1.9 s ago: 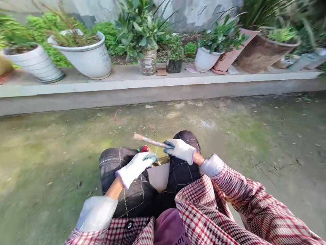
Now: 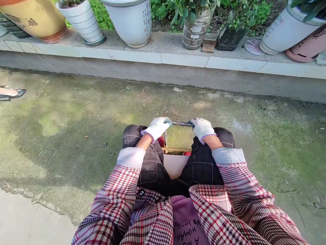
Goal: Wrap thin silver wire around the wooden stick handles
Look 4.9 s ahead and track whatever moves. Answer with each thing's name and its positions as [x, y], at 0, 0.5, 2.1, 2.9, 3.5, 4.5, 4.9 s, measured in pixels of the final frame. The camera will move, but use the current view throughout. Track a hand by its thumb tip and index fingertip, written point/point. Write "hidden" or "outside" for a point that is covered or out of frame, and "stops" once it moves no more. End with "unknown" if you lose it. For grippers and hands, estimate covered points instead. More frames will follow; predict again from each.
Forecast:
wire-wrapped wooden stick: [179, 123] [180, 115] [181, 130] [179, 122] [177, 117] [177, 118] [179, 119]
small stick spool of silver wire: [167, 139] [166, 140] [165, 146] [164, 143] hidden hidden hidden
right hand: [193, 128]/[188, 126] [186, 129]/[184, 125] [196, 131]/[192, 130] unknown

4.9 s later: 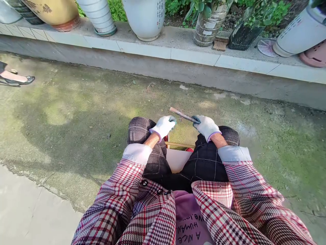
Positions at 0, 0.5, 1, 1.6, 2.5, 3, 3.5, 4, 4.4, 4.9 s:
wire-wrapped wooden stick: [184, 116] [184, 128] [186, 122] [189, 109] [187, 107] [189, 116] [189, 107] [191, 118] [191, 115] [191, 112]
small stick spool of silver wire: hidden [169, 134] [173, 138] [172, 135] [171, 130] [170, 133] [173, 134] [177, 135] [180, 135] [183, 136]
left hand: [175, 123]/[177, 123] [175, 122]/[177, 122] [178, 129]/[179, 131] [186, 128]/[189, 130] [183, 116]/[184, 118] [180, 119]/[180, 121] [182, 118]/[182, 120] [182, 119]/[185, 120] [180, 118]/[182, 120] [182, 124]/[185, 125]
right hand: [194, 125]/[191, 121] [194, 136]/[189, 133] [198, 126]/[195, 123] [190, 123]/[190, 123] [190, 121]/[189, 118] [202, 120]/[200, 119] [193, 121]/[192, 118] [201, 122]/[200, 120] unknown

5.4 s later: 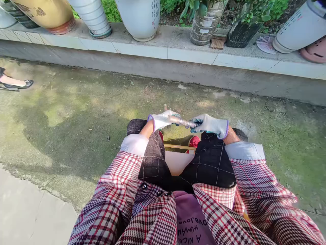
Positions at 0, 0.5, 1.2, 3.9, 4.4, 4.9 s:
wire-wrapped wooden stick: [199, 104] [216, 91] [242, 84] hidden [188, 123] [187, 110]
small stick spool of silver wire: [178, 135] [176, 131] [179, 132] [167, 134] [167, 135] [171, 136]

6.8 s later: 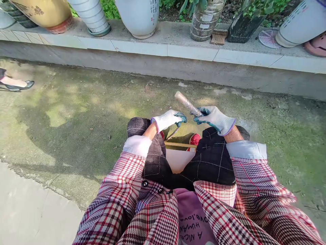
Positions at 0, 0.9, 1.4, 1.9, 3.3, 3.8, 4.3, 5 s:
wire-wrapped wooden stick: [189, 105] [184, 119] [190, 117] [187, 108] [189, 116] [181, 127] [188, 101] [175, 106]
small stick spool of silver wire: [173, 133] [171, 131] [173, 139] [170, 133] [179, 135] [183, 132] [188, 130] hidden
left hand: [183, 121]/[185, 123] [181, 118]/[181, 121] [180, 121]/[183, 123] [183, 121]/[183, 123] [181, 124]/[184, 125] [181, 120]/[183, 121] [182, 120]/[185, 120] [179, 107]/[177, 109]
right hand: [194, 121]/[192, 116] [193, 128]/[192, 126] [202, 123]/[199, 122] [193, 122]/[192, 118] [201, 123]/[199, 121] [194, 131]/[194, 130] [191, 117]/[190, 112] [178, 118]/[176, 114]

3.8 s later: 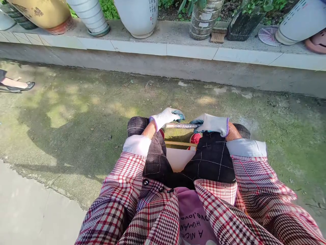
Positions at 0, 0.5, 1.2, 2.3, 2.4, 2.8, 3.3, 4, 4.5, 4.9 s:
wire-wrapped wooden stick: [181, 126] [188, 100] [175, 105] [176, 126] [171, 125] [177, 101] [183, 112] [180, 97] stops
small stick spool of silver wire: [184, 131] [188, 129] hidden hidden hidden [188, 132] hidden hidden [191, 124] hidden
left hand: [181, 119]/[183, 120] [182, 119]/[185, 119] [179, 106]/[177, 108] [167, 125]/[167, 124] [165, 124]/[165, 124] [171, 110]/[168, 107] [178, 122]/[176, 121] [177, 110]/[172, 111] stops
right hand: [194, 130]/[195, 128] [191, 115]/[190, 111] [178, 117]/[176, 113] [184, 116]/[183, 116] [184, 118]/[183, 118] [184, 114]/[181, 115] [185, 114]/[187, 114] [187, 109]/[187, 108] stops

